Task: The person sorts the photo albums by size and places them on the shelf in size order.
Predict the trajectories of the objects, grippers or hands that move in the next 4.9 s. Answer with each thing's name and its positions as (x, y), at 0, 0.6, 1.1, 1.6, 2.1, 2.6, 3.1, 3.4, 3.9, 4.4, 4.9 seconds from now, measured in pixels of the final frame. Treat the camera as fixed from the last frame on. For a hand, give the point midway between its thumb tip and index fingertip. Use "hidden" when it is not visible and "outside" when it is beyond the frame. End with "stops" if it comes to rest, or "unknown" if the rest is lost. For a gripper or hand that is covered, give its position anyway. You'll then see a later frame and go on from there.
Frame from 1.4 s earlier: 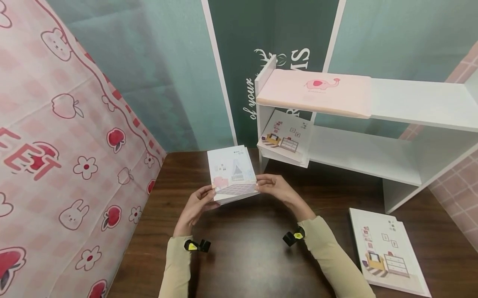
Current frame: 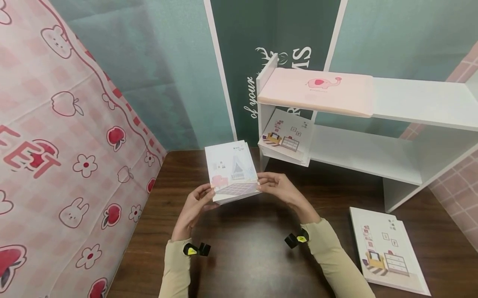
stack of white albums with tent and pink armchair cover: (232, 171) (232, 169) (233, 169) (235, 169) (239, 169) (244, 169) (250, 169) (254, 169) (260, 169) (266, 169) (272, 168)
left hand: (218, 190) (218, 189) (218, 191) (219, 191) (221, 191) (227, 192) (233, 192) (236, 192) (242, 191) (247, 190) (253, 190)
right hand: (261, 183) (263, 183) (264, 184) (266, 184) (270, 185) (277, 188) (284, 189) (288, 190) (295, 191) (302, 191) (307, 192)

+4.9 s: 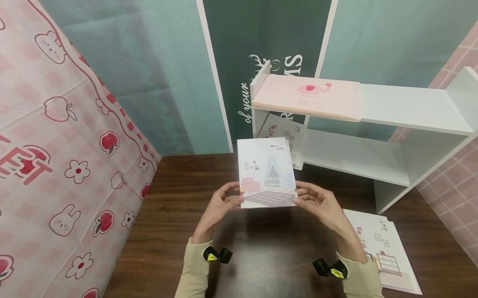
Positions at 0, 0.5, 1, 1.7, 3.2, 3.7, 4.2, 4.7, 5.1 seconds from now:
stack of white albums with tent and pink armchair cover: (267, 171) (272, 172) (279, 173) (286, 173) (302, 173) (308, 172) (315, 173) (321, 173) (323, 173)
left hand: (248, 193) (253, 192) (260, 192) (267, 191) (281, 188) (286, 187) (292, 187) (298, 185) (301, 184)
right hand: (301, 194) (306, 195) (315, 196) (322, 198) (337, 201) (342, 203) (349, 204) (354, 205) (355, 205)

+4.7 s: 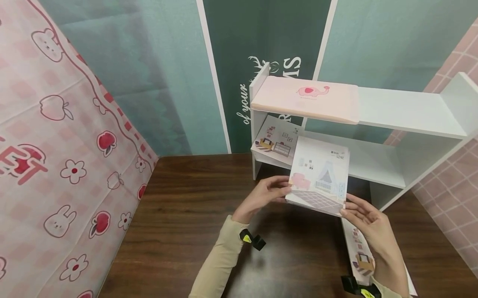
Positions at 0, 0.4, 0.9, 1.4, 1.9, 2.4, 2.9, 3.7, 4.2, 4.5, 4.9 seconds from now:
stack of white albums with tent and pink armchair cover: (319, 175) (321, 174) (321, 173) (322, 172) (322, 170) (321, 169) (322, 168) (321, 169) (322, 166) stops
left hand: (296, 186) (299, 185) (299, 182) (300, 180) (301, 175) (301, 173) (301, 171) (308, 182) (311, 184) stops
right hand: (351, 206) (353, 207) (353, 206) (354, 204) (355, 202) (357, 199) (350, 202) (342, 199) (338, 198) unknown

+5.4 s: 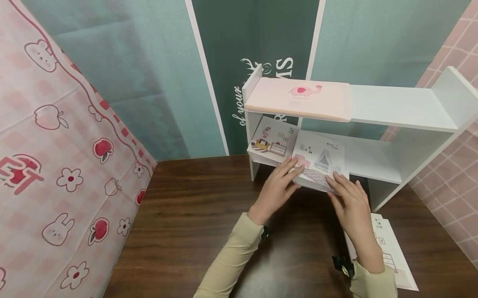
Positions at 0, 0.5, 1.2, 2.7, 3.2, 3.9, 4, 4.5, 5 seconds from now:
stack of white albums with tent and pink armchair cover: (319, 160) (319, 158) (318, 156) hidden (318, 151) stops

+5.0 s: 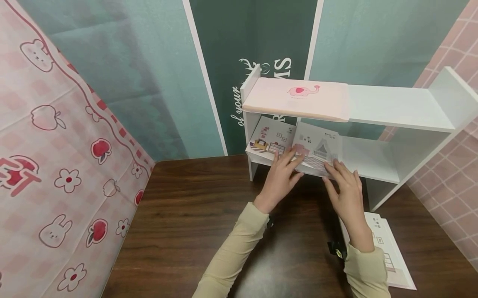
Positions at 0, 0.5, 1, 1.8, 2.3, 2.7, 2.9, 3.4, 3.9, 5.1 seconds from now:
left hand: (310, 165) (312, 169) (309, 174) (313, 186) (319, 195) (323, 201) (327, 205) (333, 214) (336, 220) (342, 233)
right hand: (332, 173) (337, 177) (344, 180) (358, 186) (369, 193) (374, 197) (376, 200) (382, 206) (388, 212) (400, 227)

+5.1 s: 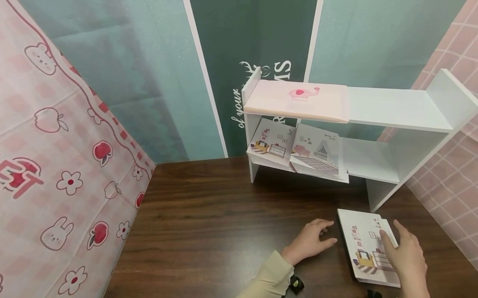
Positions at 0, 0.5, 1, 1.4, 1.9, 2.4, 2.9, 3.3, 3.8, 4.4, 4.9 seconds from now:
stack of white albums with yellow armchair cover: (370, 247) (370, 247) (370, 247) (374, 247) (371, 245) (369, 244) (371, 243) (369, 241) (370, 238) (371, 232) (375, 230)
left hand: (343, 234) (351, 243) (354, 246) (355, 247) (353, 244) (351, 242) (350, 241) (346, 239) (346, 236) (347, 232) (348, 231)
right hand: (400, 227) (405, 236) (406, 241) (402, 243) (398, 245) (395, 247) (394, 247) (396, 249) (398, 249) (402, 247) (406, 247)

